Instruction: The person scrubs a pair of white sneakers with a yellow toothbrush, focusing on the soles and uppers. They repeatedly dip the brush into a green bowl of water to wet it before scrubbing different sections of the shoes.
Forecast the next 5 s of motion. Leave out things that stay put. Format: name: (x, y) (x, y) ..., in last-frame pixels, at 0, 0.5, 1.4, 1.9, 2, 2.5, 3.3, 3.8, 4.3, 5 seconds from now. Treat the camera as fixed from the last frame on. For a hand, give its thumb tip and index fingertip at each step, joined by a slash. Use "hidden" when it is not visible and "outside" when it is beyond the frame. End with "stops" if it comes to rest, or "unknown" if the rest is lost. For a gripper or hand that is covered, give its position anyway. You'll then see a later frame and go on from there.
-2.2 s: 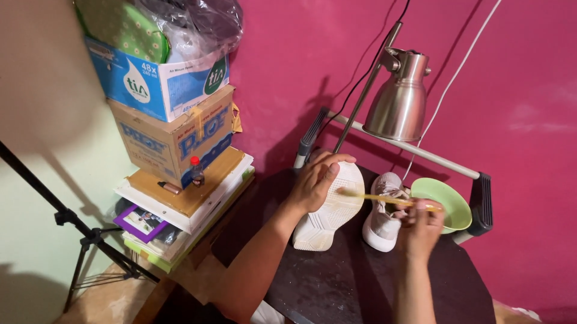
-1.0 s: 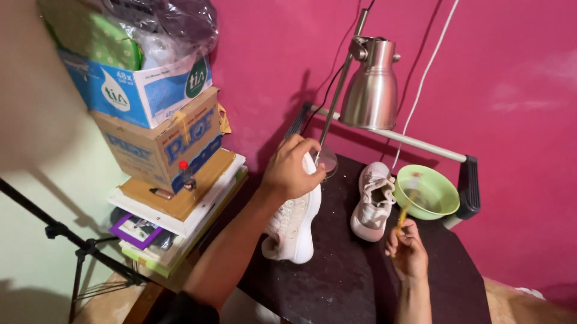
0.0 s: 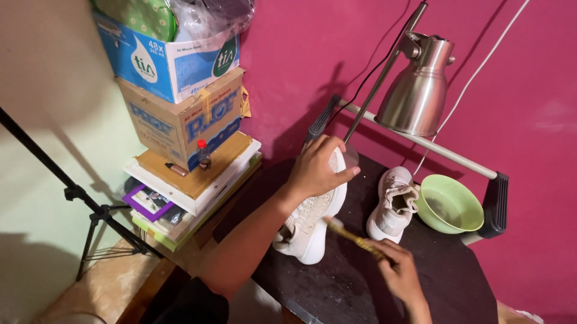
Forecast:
white sneaker: (313, 212) (323, 210) (324, 227) (314, 220) (313, 219) (315, 220) (314, 221) (303, 212) (306, 218) (309, 221)
yellow toothbrush: (357, 240) (386, 251) (367, 249) (343, 247) (347, 245) (397, 245) (333, 248) (304, 266) (315, 266) (365, 253)
left hand: (355, 170)/(341, 153) (328, 236)/(329, 161) (327, 254)/(337, 209) (280, 227)/(272, 195) (281, 225)/(274, 195) (276, 219)/(276, 196) (277, 223)/(273, 211) (274, 224)/(268, 213) (274, 225)/(271, 211) (274, 226)/(273, 212)
right hand: (380, 256)/(364, 242) (417, 251)/(421, 244) (394, 244)/(396, 239) (371, 243)/(374, 242) (378, 243)/(382, 241) (431, 247)/(437, 249) (355, 262)/(361, 263) (323, 292)/(308, 269) (332, 299)/(319, 269) (374, 277)/(365, 250)

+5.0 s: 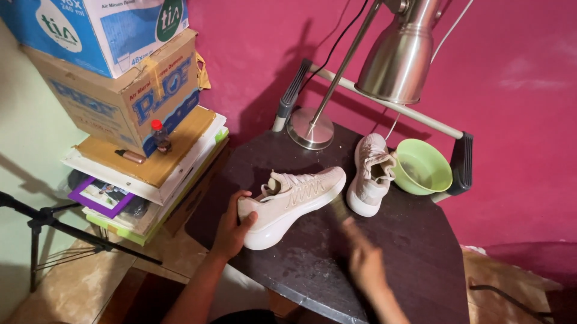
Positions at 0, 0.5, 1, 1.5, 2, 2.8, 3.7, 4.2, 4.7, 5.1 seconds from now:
white sneaker: (290, 202) (262, 213) (260, 215) (262, 213) (263, 213) (266, 215) (280, 204) (286, 194) (287, 196) (289, 200)
yellow toothbrush: (348, 225) (343, 217) (341, 219) (334, 222) (331, 221) (328, 232) (325, 224) (309, 245) (302, 252) (309, 230)
left hand: (254, 213)/(250, 197) (212, 215)/(213, 191) (212, 216)/(215, 191) (213, 215)/(216, 191) (215, 216)/(217, 191) (219, 219)/(222, 193) (240, 217)/(238, 201) (257, 209)/(250, 200) (258, 214)/(252, 200) (250, 215)/(253, 202)
right hand: (358, 247)/(347, 223) (357, 240)/(348, 219) (356, 239)/(345, 223) (348, 243)/(340, 224) (344, 242)/(337, 223) (340, 255)/(332, 238) (329, 253)/(330, 231) (317, 271)/(316, 250) (315, 279)/(308, 255) (319, 256)/(316, 235)

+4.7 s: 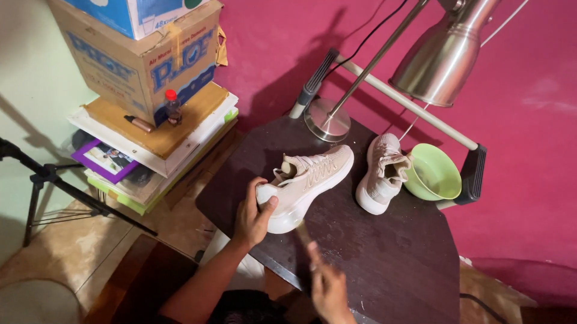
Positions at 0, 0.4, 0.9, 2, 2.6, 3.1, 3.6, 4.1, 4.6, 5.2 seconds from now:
white sneaker: (304, 184) (305, 189) (304, 189) (306, 191) (307, 192) (311, 197) (304, 188) (305, 187) (290, 199) (289, 214)
yellow toothbrush: (308, 242) (319, 221) (316, 219) (308, 223) (292, 240) (314, 227) (321, 216) (326, 215) (338, 219) (353, 217)
left hand: (274, 198)/(267, 184) (266, 198)/(267, 186) (261, 197)/(267, 187) (263, 200)/(268, 188) (264, 199)/(269, 188) (275, 204)/(270, 188) (259, 192)/(263, 180) (283, 210)/(266, 181) (258, 219)/(251, 181) (250, 243)/(256, 206)
right hand: (318, 270)/(315, 246) (326, 248)/(326, 227) (324, 247)/(323, 226) (317, 251)/(308, 240) (308, 263)/(297, 247) (324, 249)/(319, 259) (329, 244)/(327, 221) (334, 239)/(330, 217) (344, 244)/(342, 224) (359, 243)/(357, 218)

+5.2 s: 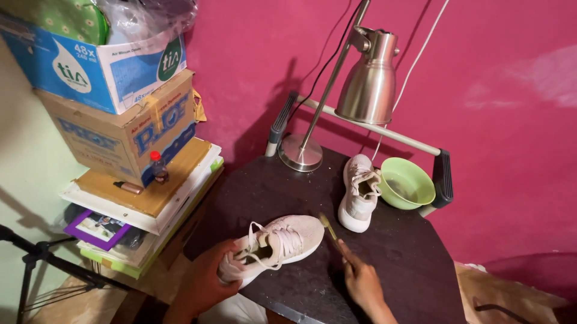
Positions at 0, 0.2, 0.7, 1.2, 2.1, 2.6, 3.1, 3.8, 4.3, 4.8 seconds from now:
white sneaker: (272, 247) (270, 248) (275, 247) (275, 245) (282, 246) (284, 245) (285, 241) (291, 235) stops
yellow toothbrush: (337, 239) (325, 246) (328, 251) (333, 252) (338, 229) (338, 240) (338, 238) (339, 231) (338, 223) (329, 238)
left hand: (239, 282)/(240, 245) (238, 284)/(237, 252) (242, 288)/(241, 259) (241, 285)/(241, 261) (250, 294)/(260, 281) (249, 289)/(264, 282) (251, 290)/(268, 276) (259, 270)/(274, 271) (264, 269)/(277, 266) (263, 267)/(277, 272)
right hand: (348, 263)/(341, 239) (340, 272)/(330, 245) (339, 279)/(332, 252) (344, 279)/(339, 253) (348, 260)/(345, 234) (345, 264)/(341, 237) (346, 264)/(342, 238) (347, 258)/(341, 231) (348, 253)/(343, 230) (345, 265)/(330, 239)

